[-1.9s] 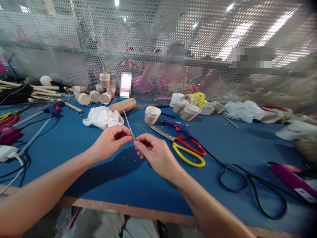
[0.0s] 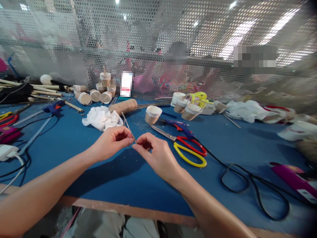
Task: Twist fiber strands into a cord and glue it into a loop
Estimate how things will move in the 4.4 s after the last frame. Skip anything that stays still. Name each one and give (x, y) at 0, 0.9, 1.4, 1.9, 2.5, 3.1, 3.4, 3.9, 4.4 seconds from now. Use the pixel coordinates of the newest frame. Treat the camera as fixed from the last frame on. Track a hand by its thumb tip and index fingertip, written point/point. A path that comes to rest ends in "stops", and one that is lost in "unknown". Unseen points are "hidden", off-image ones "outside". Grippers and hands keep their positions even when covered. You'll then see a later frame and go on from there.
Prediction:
thin twisted jute cord: (134, 138) (134, 139) (134, 137) (134, 139) (133, 139) (133, 137) (137, 112) (134, 136) (134, 139)
left hand: (135, 140)/(131, 141) (134, 139)/(132, 141) (134, 141)/(132, 141) (134, 140)/(131, 141) (134, 139)/(131, 140) (134, 135)/(131, 136) (138, 114)/(135, 116) (136, 136)/(131, 138) (135, 137)/(130, 140)
right hand: (134, 145)/(137, 146) (134, 145)/(136, 145) (136, 144)/(135, 148) (134, 144)/(134, 147) (134, 143)/(134, 146) (134, 142)/(134, 144) (138, 119)/(137, 124) (136, 140)/(135, 146) (134, 142)/(134, 147)

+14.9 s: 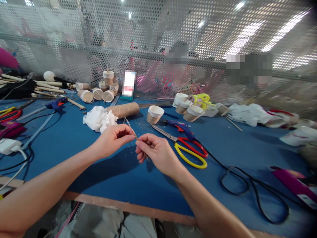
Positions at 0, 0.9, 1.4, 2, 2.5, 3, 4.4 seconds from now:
thin twisted jute cord: (137, 138) (137, 139) (136, 139) (136, 139) (137, 130) (144, 107) (137, 141)
left hand: (135, 137)/(134, 139) (136, 137)/(133, 139) (135, 136)/(133, 139) (134, 136)/(132, 138) (137, 127)/(134, 130) (144, 102)/(141, 106) (135, 138)/(132, 140)
right hand: (135, 141)/(138, 145) (136, 141)/(136, 144) (134, 142)/(135, 144) (136, 141)/(136, 146) (135, 134)/(137, 138) (141, 113)/(144, 115) (136, 142)/(137, 145)

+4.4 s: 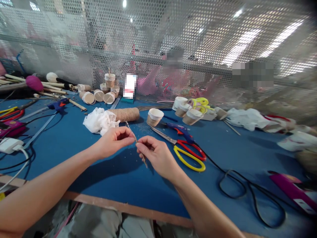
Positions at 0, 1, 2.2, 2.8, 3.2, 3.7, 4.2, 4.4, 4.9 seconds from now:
thin twisted jute cord: (137, 143) (137, 143) (137, 138) (142, 135) (141, 135) (143, 135) (142, 135) (142, 135) (139, 142)
crumpled white cloth: (100, 121) (100, 121) (100, 121) (89, 118) (77, 121) (77, 121) (83, 117) (82, 123) (84, 123)
left hand: (135, 140)/(132, 142) (135, 141)/(133, 142) (132, 137)/(131, 135) (79, 105)/(75, 105) (110, 126)/(106, 113) (51, 88)/(68, 86) (88, 106)/(85, 105) (94, 122)/(90, 113) (140, 143)/(135, 144)
right hand: (136, 144)/(137, 147) (135, 145)/(136, 148) (136, 139)/(139, 146) (141, 135)/(143, 143) (140, 135)/(142, 144) (142, 134)/(144, 143) (142, 135)/(143, 143) (141, 135)/(143, 144) (137, 142)/(140, 150)

